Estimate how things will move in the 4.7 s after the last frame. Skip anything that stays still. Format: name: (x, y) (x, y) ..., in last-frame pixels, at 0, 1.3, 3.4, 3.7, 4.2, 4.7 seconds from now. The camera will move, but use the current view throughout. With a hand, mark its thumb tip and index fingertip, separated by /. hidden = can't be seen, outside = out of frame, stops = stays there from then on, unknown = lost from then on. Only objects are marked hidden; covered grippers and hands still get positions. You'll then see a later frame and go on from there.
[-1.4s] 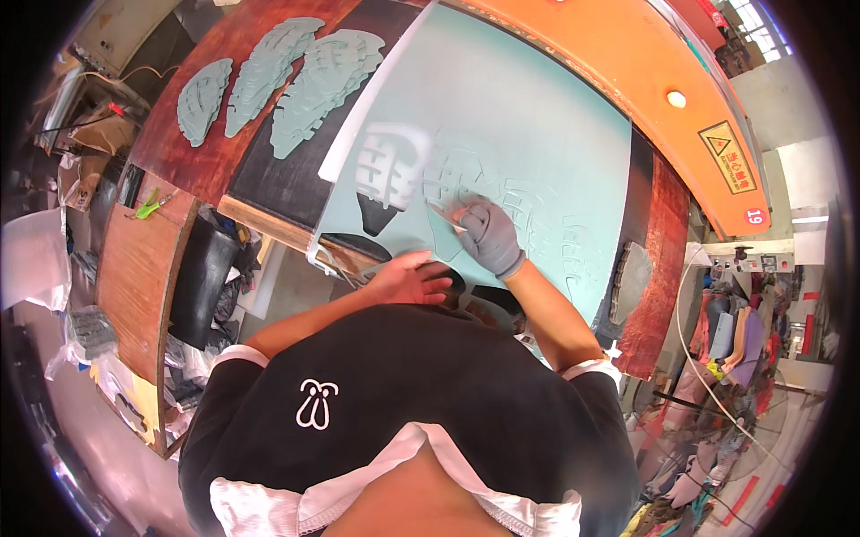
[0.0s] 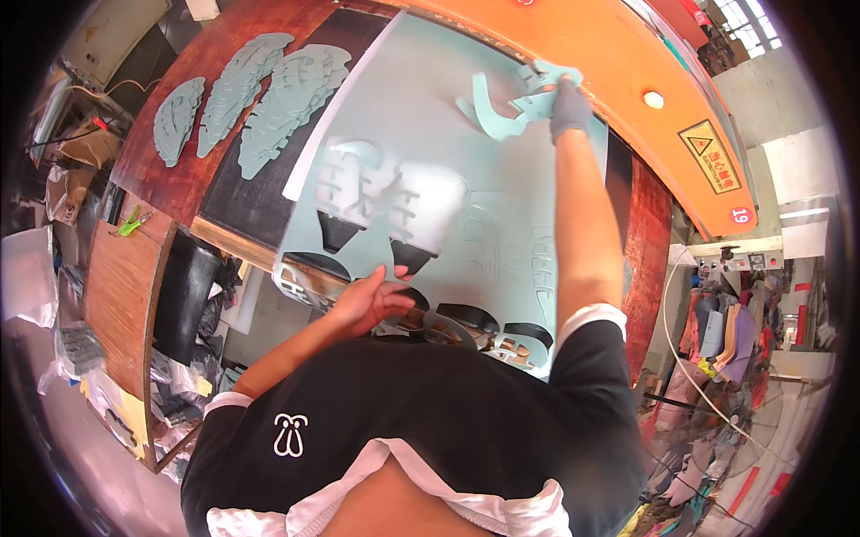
bunch of teal cut shoe pieces: (527, 97) (535, 151) (552, 191) (566, 184) (578, 214) (660, 192)
large teal sheet: (437, 181) (460, 192) (484, 181) (490, 182) (497, 194) (479, 194)
left hand: (382, 265)/(404, 273) (471, 295)/(488, 304) (513, 286)/(523, 261) (516, 284)/(524, 255) (566, 260)/(564, 254) (516, 304)/(526, 291)
right hand: (559, 73)/(547, 85) (577, 131)/(568, 130) (592, 171)/(583, 174) (605, 173)/(592, 176) (611, 218)/(599, 218) (686, 205)/(674, 196)

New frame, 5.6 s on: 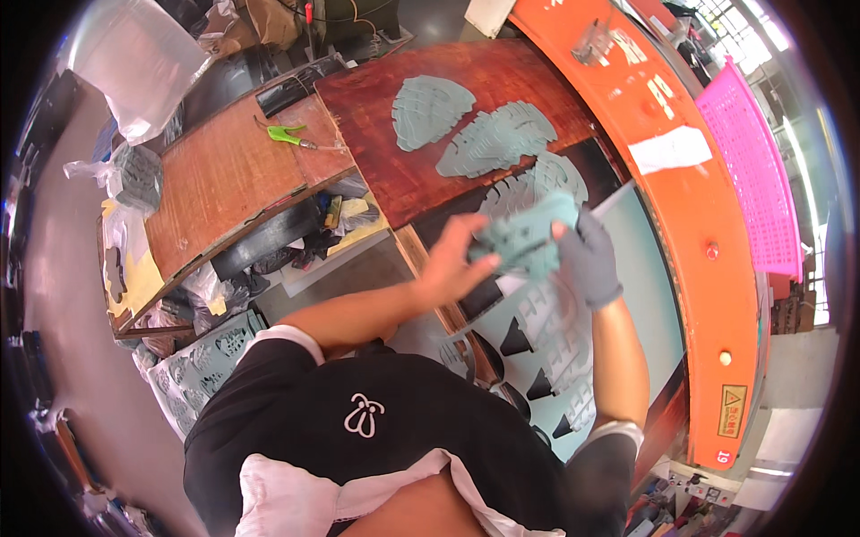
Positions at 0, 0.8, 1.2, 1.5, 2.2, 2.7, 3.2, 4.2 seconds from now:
bunch of teal cut shoe pieces: (527, 235) (423, 197) stops
grey-brown cutting die: (617, 466) (617, 466) (617, 466) (617, 466) (617, 466) (617, 466) (616, 461) (574, 275)
large teal sheet: (598, 315) (598, 315) (601, 345) (593, 349) (579, 341) stops
left hand: (491, 260)/(482, 226) (443, 287)/(449, 275) (484, 292)/(481, 287) (469, 290)/(463, 299) (479, 268)/(469, 275) (500, 282)/(512, 260) (499, 283)/(509, 265) (489, 295)/(501, 282)
right hand: (556, 226)/(553, 219) (505, 293)/(507, 269) (583, 462)/(585, 468) (560, 478)/(552, 478) (580, 462)/(567, 463) (596, 459)/(604, 468) (608, 454)/(622, 456) (556, 284)/(585, 281)

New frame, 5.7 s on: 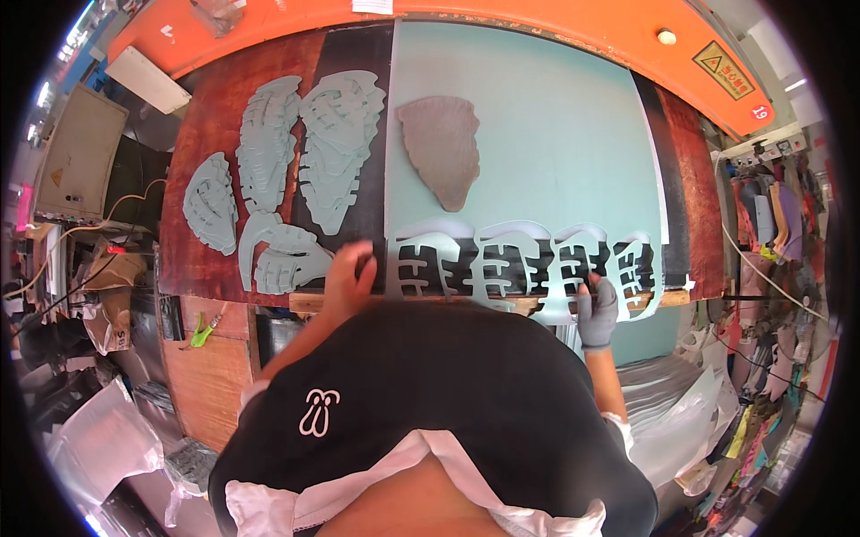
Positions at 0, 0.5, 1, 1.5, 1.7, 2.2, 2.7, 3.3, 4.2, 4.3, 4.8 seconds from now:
grey-brown cutting die: (439, 148) (439, 148) (439, 148) (439, 148) (439, 148) (439, 148) (439, 148) (418, 323) (491, 346) (486, 348) (470, 357)
red-brown sliding table with black mat: (676, 181) (693, 207) (702, 272) (686, 262) (684, 264) (679, 315) (640, 405) (615, 453) stops
left hand: (377, 258)/(372, 244) (376, 267)/(367, 280) (353, 242)/(347, 256) (342, 252)/(338, 265) (341, 246)/(335, 257) (366, 354)/(361, 365) (387, 439)/(382, 447) (398, 423)/(396, 417) (387, 426)/(388, 420) (386, 426)/(387, 420) (379, 449)/(371, 442)
right hand: (577, 285)/(587, 273) (574, 272)/(578, 268) (711, 231)/(704, 224) (646, 239)/(642, 243) (647, 239)/(642, 241) (646, 316)/(639, 314) (626, 395)/(634, 389) (405, 413)/(430, 387) (465, 403)/(490, 381) (462, 404)/(486, 381) (524, 432)/(543, 416)

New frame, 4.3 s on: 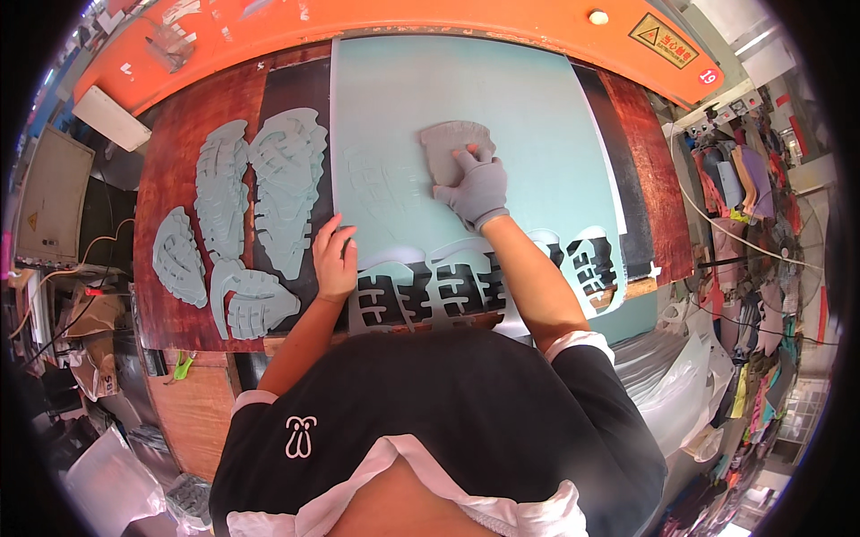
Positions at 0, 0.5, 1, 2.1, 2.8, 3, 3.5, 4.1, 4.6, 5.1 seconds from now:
grey-brown cutting die: (457, 161) (443, 172) (443, 172) (443, 172) (443, 172) (443, 172) (443, 172) (446, 313) (524, 323) (524, 355)
red-brown sliding table with black mat: (636, 168) (636, 168) (656, 228) (681, 295) (666, 362) (653, 399) (641, 470) stops
left hand: (351, 243)/(352, 231) (341, 283)/(331, 263) (331, 298)/(324, 305) (303, 285)/(299, 299) (330, 382)/(327, 394) (346, 436)/(345, 447) (379, 473)/(371, 473) (435, 434)/(429, 423) (431, 433)/(430, 424) (432, 444)/(430, 434)
right hand: (439, 192)/(459, 156) (526, 226)/(541, 209) (546, 279)/(557, 272) (612, 248)/(611, 251) (624, 321)/(617, 322) (625, 363)/(616, 365) (572, 395)/(592, 373) (464, 425)/(485, 381) (518, 397)/(541, 365) (531, 406)/(551, 371)

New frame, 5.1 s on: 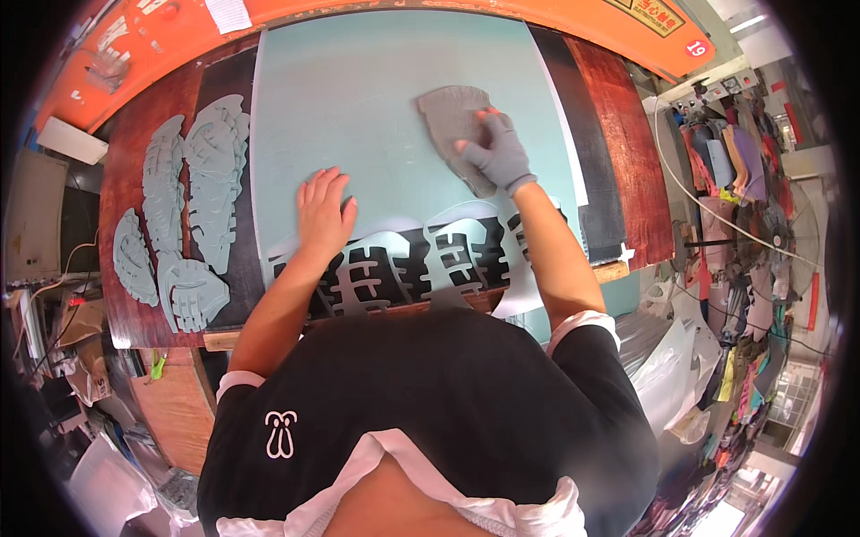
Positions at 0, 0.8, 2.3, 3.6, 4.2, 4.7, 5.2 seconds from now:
grey-brown cutting die: (458, 132) (454, 125) hidden (473, 321) (542, 318) (549, 325) (543, 331)
red-brown sliding table with black mat: (603, 134) (633, 193) (620, 233) (618, 281) stops
left hand: (350, 204)/(345, 181) (327, 285)/(317, 295) (325, 314)/(315, 329) (461, 400)/(458, 387) (461, 404)/(460, 392) stops
right hand: (460, 150)/(478, 118) (544, 237)/(552, 233) (574, 249)/(572, 248) (463, 372)/(489, 328) (529, 346)/(548, 312) (556, 339)/(577, 306) (582, 388)/(586, 386)

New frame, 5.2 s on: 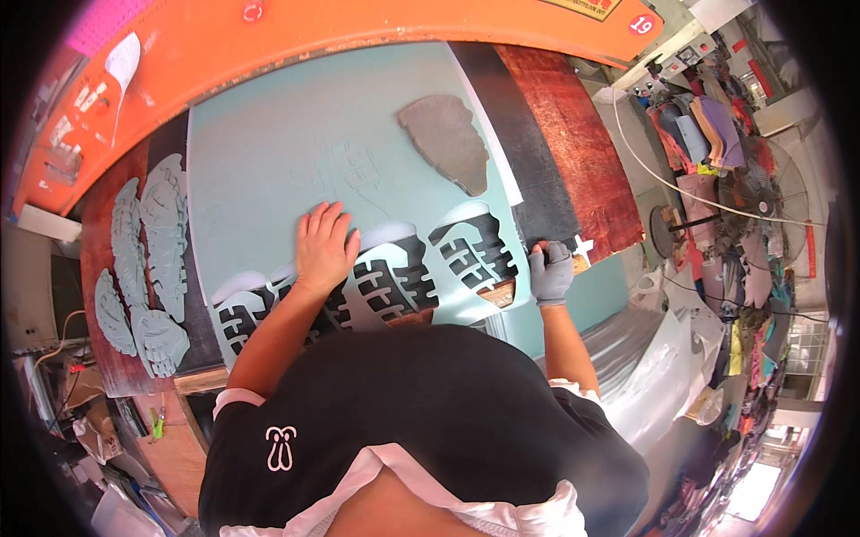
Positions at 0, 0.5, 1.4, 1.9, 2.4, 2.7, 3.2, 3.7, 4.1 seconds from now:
grey-brown cutting die: (445, 138) (445, 138) (445, 138) (445, 138) (445, 138) (515, 302) (589, 328) (629, 373) (629, 373)
large teal sheet: (343, 181) (343, 181) (343, 181) (343, 181) (343, 181) (343, 181) (343, 181) (390, 310) (386, 310)
red-brown sliding table with black mat: (544, 141) (551, 168) (568, 199) (576, 207) (599, 283) (611, 297) stops
left hand: (354, 236)/(345, 219) (373, 318)/(354, 312) (345, 305)/(329, 308) (378, 348)/(354, 345) (456, 469)/(441, 470) (467, 498)/(457, 498) (466, 503)/(459, 505) (466, 494)/(456, 494) (474, 504)/(469, 503)
right hand: (535, 253)/(540, 251) (521, 238)/(523, 240) (509, 239)/(513, 237) (535, 268)/(535, 266) (578, 376)/(584, 368) (517, 384)/(543, 341) (582, 366)/(596, 326) (588, 395)/(595, 375) (586, 418)/(588, 404)

